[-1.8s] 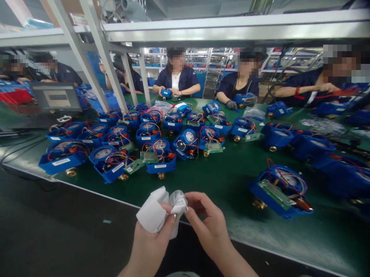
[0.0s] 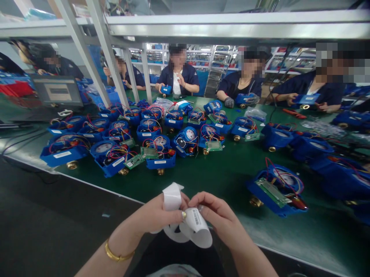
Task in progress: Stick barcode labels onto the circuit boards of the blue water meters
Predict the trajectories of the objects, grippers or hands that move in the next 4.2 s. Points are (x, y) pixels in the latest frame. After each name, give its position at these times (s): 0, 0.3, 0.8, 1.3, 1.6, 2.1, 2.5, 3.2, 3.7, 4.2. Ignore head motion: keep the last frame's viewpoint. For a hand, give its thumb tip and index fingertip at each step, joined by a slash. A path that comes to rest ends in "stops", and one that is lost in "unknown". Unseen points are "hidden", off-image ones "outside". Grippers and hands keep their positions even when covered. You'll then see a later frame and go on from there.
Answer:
white barcode label backing strip: (184, 218) (183, 226) (187, 224) (196, 213) (202, 217) (214, 196) (226, 180) (228, 195) stops
blue water meter with circuit board: (276, 190) (276, 190) (276, 190) (276, 190) (276, 190) (276, 190) (276, 190) (269, 179) (264, 173) (264, 172)
small barcode label: (196, 219) (194, 229) (198, 232) (203, 226) (215, 227) (299, 226) (298, 227) (285, 190) (280, 176) (278, 174)
left hand: (190, 217)/(186, 212) (192, 218)/(191, 213) (198, 217)/(194, 218) (201, 208)/(195, 213) (207, 206)/(200, 210) (236, 181)/(237, 179) (261, 167)/(254, 172) (254, 165)/(253, 175) (254, 165)/(254, 169) (253, 164)/(256, 173)
right hand: (198, 206)/(191, 209) (196, 223)/(190, 218) (196, 220)/(195, 221) (207, 215)/(203, 215) (218, 218)/(217, 224) (325, 237)/(315, 237) (315, 229)/(303, 233) (298, 192)/(293, 193) (292, 176)/(290, 177) (293, 175)/(290, 176)

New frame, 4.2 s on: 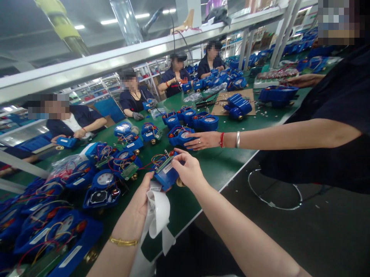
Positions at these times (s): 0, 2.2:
white barcode label backing strip: (157, 215) (139, 235)
blue water meter with circuit board: (167, 169) (196, 180)
small barcode label: (167, 168) (191, 192)
left hand: (157, 172)/(164, 174) (150, 218)/(153, 211)
right hand: (174, 161)/(172, 163) (211, 171)/(186, 155)

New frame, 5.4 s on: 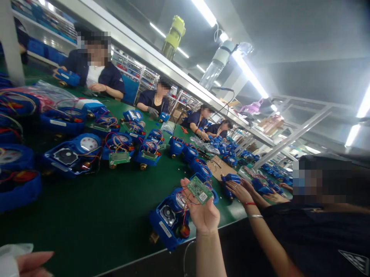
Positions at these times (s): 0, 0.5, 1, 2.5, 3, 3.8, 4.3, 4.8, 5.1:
blue water meter with circuit board: (172, 219) (172, 218) (175, 219) (114, 201) stops
small barcode label: (165, 229) (164, 230) (171, 232) (113, 220) stops
right hand: (210, 195)/(193, 182) (194, 210)/(184, 191) (184, 207)/(191, 199) (134, 197)/(134, 189) unknown

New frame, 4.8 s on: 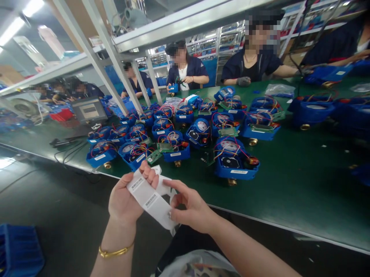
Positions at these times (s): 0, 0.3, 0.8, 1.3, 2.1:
white barcode label backing strip: (153, 200) (137, 196) (136, 196) (142, 195) (161, 204)
left hand: (135, 175)/(141, 162) (111, 172)/(115, 157) (107, 161)/(113, 145) (71, 180)/(102, 168) (159, 197)/(159, 190)
right hand: (169, 218)/(162, 184) (175, 223)/(164, 190) (163, 234)/(153, 195) (177, 219)/(170, 182) (170, 217)/(162, 184)

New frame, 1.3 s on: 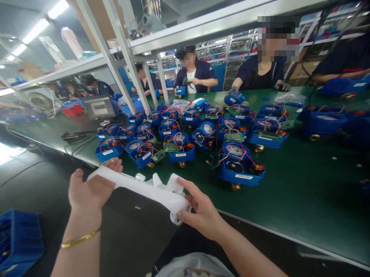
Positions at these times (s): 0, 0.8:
white barcode label backing strip: (147, 190) (166, 200)
left hand: (83, 169)/(111, 161) (165, 193)/(165, 187)

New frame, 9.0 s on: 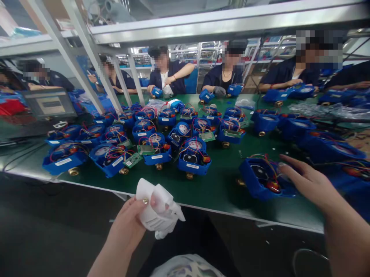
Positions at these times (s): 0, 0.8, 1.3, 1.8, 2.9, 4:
white barcode label backing strip: (158, 208) (163, 216) (160, 219) (175, 213) (188, 210) (184, 207)
blue water meter with loose wires: (267, 178) (279, 179) stops
left hand: (150, 197)/(152, 198) (141, 215)/(139, 223) unknown
right hand: (284, 165)/(283, 156) (192, 226)/(189, 221) (209, 213)/(214, 212) (195, 219)/(192, 215) (208, 193)/(207, 190) (209, 231)/(200, 222)

